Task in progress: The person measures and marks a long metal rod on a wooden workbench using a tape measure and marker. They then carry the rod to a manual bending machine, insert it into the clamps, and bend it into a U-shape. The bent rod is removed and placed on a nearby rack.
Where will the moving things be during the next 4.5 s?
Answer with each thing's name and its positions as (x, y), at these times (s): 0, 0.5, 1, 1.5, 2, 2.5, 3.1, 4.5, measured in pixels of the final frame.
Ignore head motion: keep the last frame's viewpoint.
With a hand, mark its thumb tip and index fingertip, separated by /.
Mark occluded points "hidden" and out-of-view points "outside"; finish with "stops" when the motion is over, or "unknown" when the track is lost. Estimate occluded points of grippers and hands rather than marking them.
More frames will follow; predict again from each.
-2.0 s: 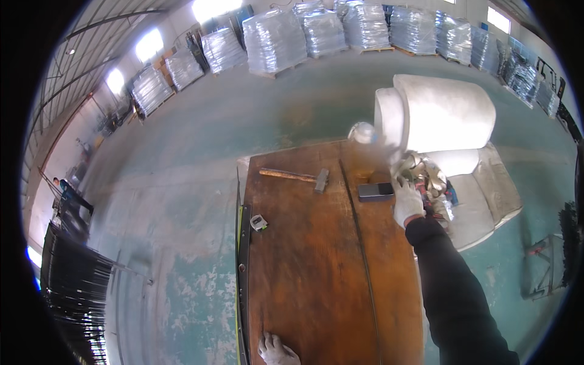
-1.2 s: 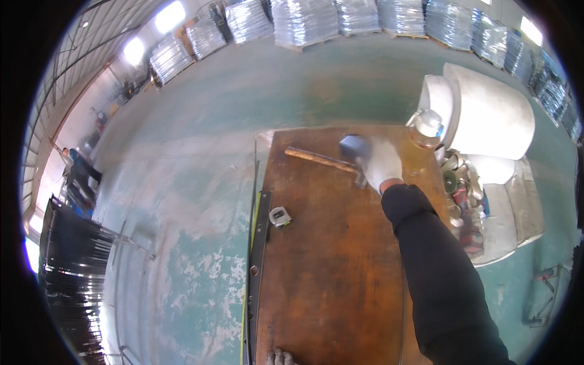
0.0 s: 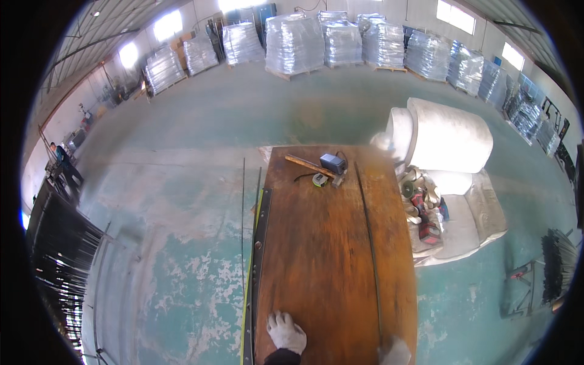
U-shaped black metal rod: (374, 265) outside outside outside outside outside outside (386, 232)
left hand: (294, 326)/(287, 316) outside outside outside outside outside outside (363, 328)/(361, 330)
right hand: (376, 347)/(391, 335) outside outside outside outside outside outside (363, 173)/(372, 164)

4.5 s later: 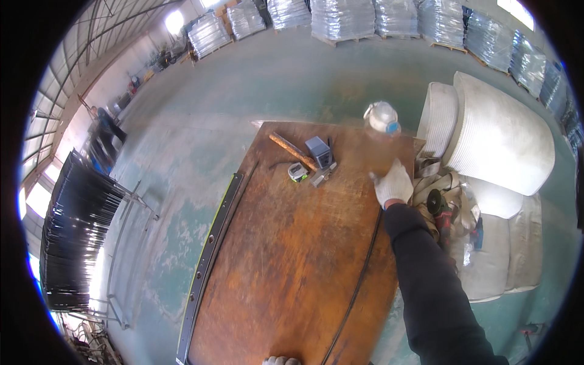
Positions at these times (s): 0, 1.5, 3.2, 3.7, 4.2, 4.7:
bottle of amber tea: (382, 139) hidden (357, 135) stops
U-shaped black metal rod: (360, 278) outside outside stops
left hand: (298, 363)/(295, 364) outside outside stops
right hand: (374, 173)/(392, 163) outside outside stops

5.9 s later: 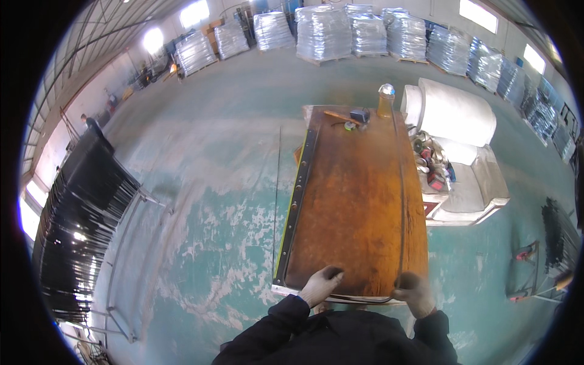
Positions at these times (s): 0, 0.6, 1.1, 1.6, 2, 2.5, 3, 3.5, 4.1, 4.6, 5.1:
U-shaped black metal rod: (349, 297) (327, 298) (339, 291) (347, 293) (349, 294) (350, 294) (349, 294) (349, 294) (345, 294) (346, 293) (351, 294)
left hand: (342, 276)/(341, 271) (336, 259)/(339, 230) (296, 251)/(296, 245) (302, 276)/(302, 266) (309, 295)/(311, 291) (309, 296)/(311, 291) (314, 299)/(311, 291) (308, 299)/(312, 291) (320, 301)/(314, 294) (321, 300)/(315, 295) (315, 297)/(316, 295)
right hand: (393, 291)/(397, 286) (341, 276)/(344, 266) (404, 265)/(400, 268) (401, 281)/(407, 275) (399, 289)/(405, 283) (399, 289)/(406, 284) (399, 290)/(405, 286) (399, 291)/(406, 285) (369, 306)/(373, 296) (373, 302)/(376, 296) (399, 283)/(405, 274)

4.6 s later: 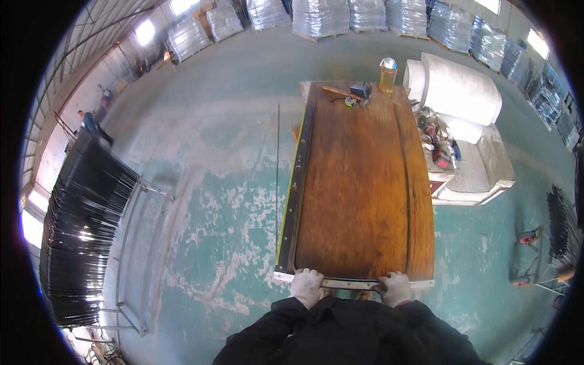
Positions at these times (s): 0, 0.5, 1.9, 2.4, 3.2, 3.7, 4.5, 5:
U-shaped black metal rod: (350, 279) (356, 280) (356, 281) (364, 342) outside outside outside outside
left hand: (324, 287)/(319, 281) (319, 284)/(319, 281) (317, 281)/(315, 276) (334, 296)/(336, 288) outside outside outside outside
right hand: (378, 287)/(382, 282) (405, 267)/(410, 258) (409, 248)/(407, 251) (410, 360)/(412, 359) outside outside unknown

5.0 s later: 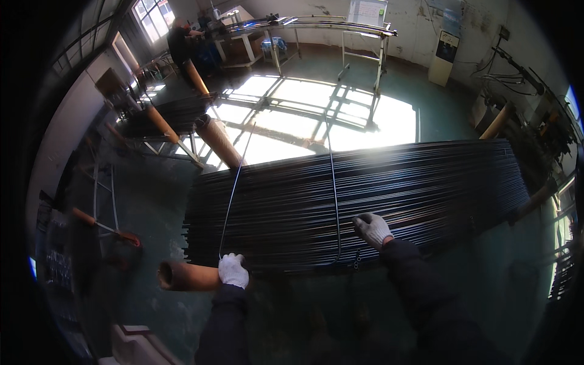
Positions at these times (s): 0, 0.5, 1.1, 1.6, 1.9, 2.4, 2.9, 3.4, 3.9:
U-shaped black metal rod: (283, 269) (290, 275) (293, 279) (293, 279) (293, 279) (293, 279) (293, 279) hidden hidden
U-shaped black metal rod: (379, 293) (385, 283) (414, 279) (419, 288) (354, 318) outside outside outside outside
left hand: (240, 265)/(243, 263) (270, 281)/(270, 275) (341, 317)/(337, 305) (340, 311)/(334, 299) (305, 319)/(306, 320) outside unknown
right hand: (355, 223)/(356, 223) (346, 272)/(358, 276) (380, 301)/(381, 302) (371, 351)/(381, 340) (408, 308)/(414, 291) (395, 260)/(405, 245) (371, 231)/(343, 225) outside/(131, 361) outside

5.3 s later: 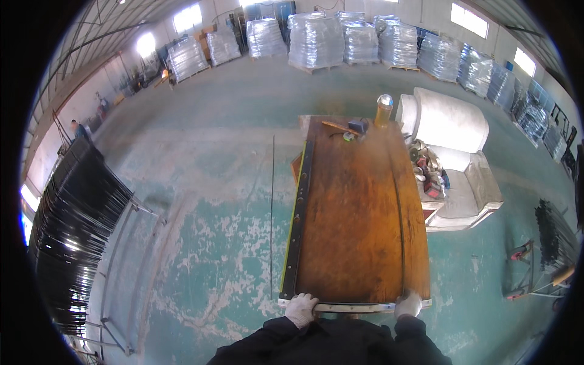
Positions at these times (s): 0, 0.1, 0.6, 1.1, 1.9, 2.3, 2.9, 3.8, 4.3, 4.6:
U-shaped black metal rod: (354, 304) (354, 303) (355, 303) (355, 304) (360, 305) (365, 277) (328, 310) (353, 303) stops
left hand: (316, 311)/(316, 303) (315, 311)/(316, 303) (316, 310)/(317, 304) (317, 308)/(317, 304) (331, 299)/(329, 292) (383, 240)/(386, 237) (292, 258)/(294, 254) (318, 309)/(316, 302) stops
right hand: (400, 298)/(407, 292) (401, 299)/(408, 292) (404, 297)/(409, 291) (404, 298)/(409, 291) (409, 294)/(412, 289) (362, 295)/(364, 286) (389, 274)/(383, 278) (401, 299)/(408, 289) stops

